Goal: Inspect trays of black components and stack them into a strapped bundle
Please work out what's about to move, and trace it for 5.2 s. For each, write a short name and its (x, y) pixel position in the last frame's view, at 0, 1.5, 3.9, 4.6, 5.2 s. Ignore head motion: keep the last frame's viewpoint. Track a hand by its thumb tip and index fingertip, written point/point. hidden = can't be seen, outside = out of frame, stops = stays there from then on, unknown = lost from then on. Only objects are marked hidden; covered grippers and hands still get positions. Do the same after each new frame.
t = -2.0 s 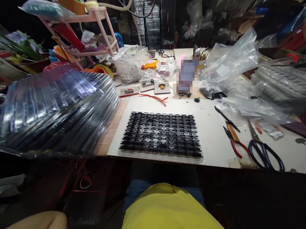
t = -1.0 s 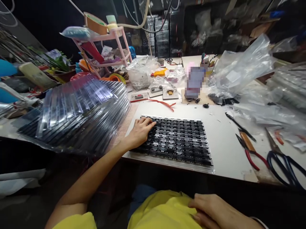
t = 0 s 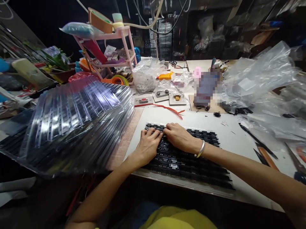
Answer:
tray of black components: (182, 155) (182, 155) (181, 163) (187, 164) (189, 164)
clear ribbed plastic tray: (182, 156) (182, 156) (181, 165) (186, 166) (189, 166)
left hand: (153, 142)/(163, 136) (153, 140)/(156, 131) (132, 150)/(136, 145) (143, 155)/(140, 141) (147, 153)/(146, 139)
right hand: (167, 134)/(166, 135) (263, 175)/(254, 166) (241, 157)/(232, 146) (235, 157)/(235, 155) unknown

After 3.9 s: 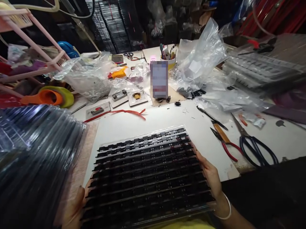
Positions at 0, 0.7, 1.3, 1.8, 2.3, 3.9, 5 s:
tray of black components: (146, 178) (149, 178) (148, 179) (146, 177) (148, 171) (149, 169) (147, 156)
clear ribbed plastic tray: (146, 179) (149, 180) (148, 182) (146, 179) (148, 173) (150, 171) (147, 158)
left hand: (86, 187)/(94, 175) (97, 190)/(96, 169) (95, 191)/(101, 165) (99, 190)/(97, 171) unknown
right hand: (196, 149)/(188, 140) (193, 150)/(192, 148) unknown

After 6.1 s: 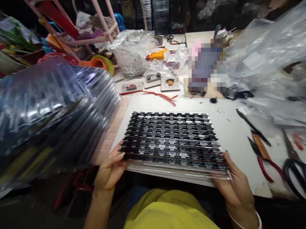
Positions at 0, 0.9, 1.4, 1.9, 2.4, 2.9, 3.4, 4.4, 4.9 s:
tray of black components: (171, 139) (172, 135) (173, 136) (171, 136) (169, 135) (168, 133) (169, 130) (172, 131) (171, 133)
clear ribbed plastic tray: (171, 141) (171, 137) (173, 138) (171, 138) (169, 137) (168, 135) (169, 132) (172, 134) (171, 135)
left hand: (125, 152)/(125, 136) (122, 147)/(122, 135) (124, 148)/(124, 136) (116, 148)/(123, 140) (116, 147)/(124, 147) (118, 147)/(123, 135) (117, 144)/(121, 134) (118, 147)/(127, 143) (118, 147)/(125, 147)
right hand: (222, 151)/(216, 143) (229, 153)/(221, 144) (226, 152)/(219, 143) (228, 157)/(219, 145) (224, 153)/(218, 143) (223, 152)/(218, 143) (227, 152)/(217, 145) (228, 158)/(222, 157) (227, 160)/(222, 157)

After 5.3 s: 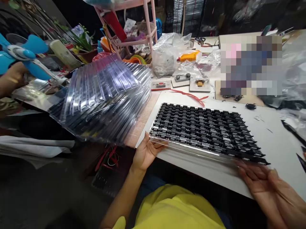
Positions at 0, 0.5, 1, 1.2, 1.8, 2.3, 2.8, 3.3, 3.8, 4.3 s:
tray of black components: (201, 130) (200, 128) (197, 126) (197, 126) (198, 126) (191, 143) (189, 147) (194, 140) (200, 139) (197, 141)
clear ribbed plastic tray: (201, 132) (200, 130) (196, 128) (196, 128) (197, 128) (190, 145) (189, 149) (193, 142) (200, 141) (196, 143)
left hand: (148, 132)/(156, 133) (147, 131)/(156, 130) (144, 131)/(156, 127) (143, 131)/(156, 128) (144, 131)/(158, 129) (148, 135)/(150, 126) (160, 151)/(155, 135) (205, 113)/(197, 102) (151, 121)/(148, 114) (155, 122)/(154, 117)
right hand: (266, 170)/(257, 165) (281, 169)/(262, 163) (289, 171)/(266, 165) (291, 172)/(269, 167) (292, 171)/(268, 168) (216, 200)/(206, 208) (246, 149)/(236, 140) (184, 198)/(176, 172) (294, 174)/(279, 158) (269, 164)/(257, 155)

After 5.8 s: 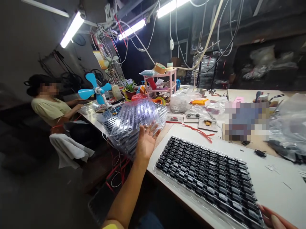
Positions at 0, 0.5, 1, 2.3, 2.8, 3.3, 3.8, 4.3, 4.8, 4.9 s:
tray of black components: (203, 175) (203, 175) (203, 175) (203, 175) (203, 175) (203, 175) (203, 175) (205, 209) (222, 186) (211, 168)
clear ribbed plastic tray: (141, 116) (145, 113) (146, 125) (204, 167) (206, 166) (208, 169) (207, 173) (204, 204) (222, 186) (214, 171)
clear ribbed plastic tray: (203, 177) (203, 177) (203, 177) hidden hidden hidden hidden hidden hidden (207, 165)
left hand: (143, 124)/(148, 125) (161, 138)/(156, 139) (195, 166)/(195, 168) (171, 148)/(172, 141) (193, 158)/(191, 141) (204, 168)/(202, 149) (196, 165)/(197, 150) (153, 175)/(165, 168) (156, 152)/(160, 148) (159, 140)/(161, 142)

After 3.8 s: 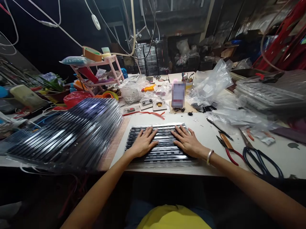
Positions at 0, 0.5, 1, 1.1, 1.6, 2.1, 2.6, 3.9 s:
tray of black components: (160, 145) (167, 170) (172, 147) (160, 138) (161, 152) (162, 144) stops
clear ribbed plastic tray: (160, 144) (167, 169) (172, 147) (160, 138) (161, 153) (162, 146) stops
clear ribbed plastic tray: hidden hidden hidden (160, 138) (162, 151) (164, 149) (164, 149) (165, 141)
left hand: (156, 142)/(155, 130) (121, 174)/(132, 160) (115, 150)/(120, 145) (115, 138)/(119, 139) (132, 145)/(131, 137) (145, 145)/(143, 135) (150, 144)/(148, 133) (132, 148)/(134, 140)
right hand: (175, 142)/(172, 132) (211, 173)/(196, 159) unknown

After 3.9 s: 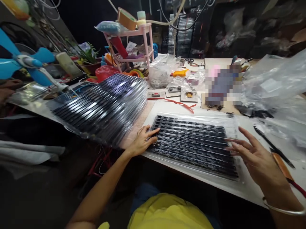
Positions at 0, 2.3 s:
clear ribbed plastic tray: (195, 140) (232, 91)
right hand: (231, 141)/(238, 128) (299, 148)/(296, 137)

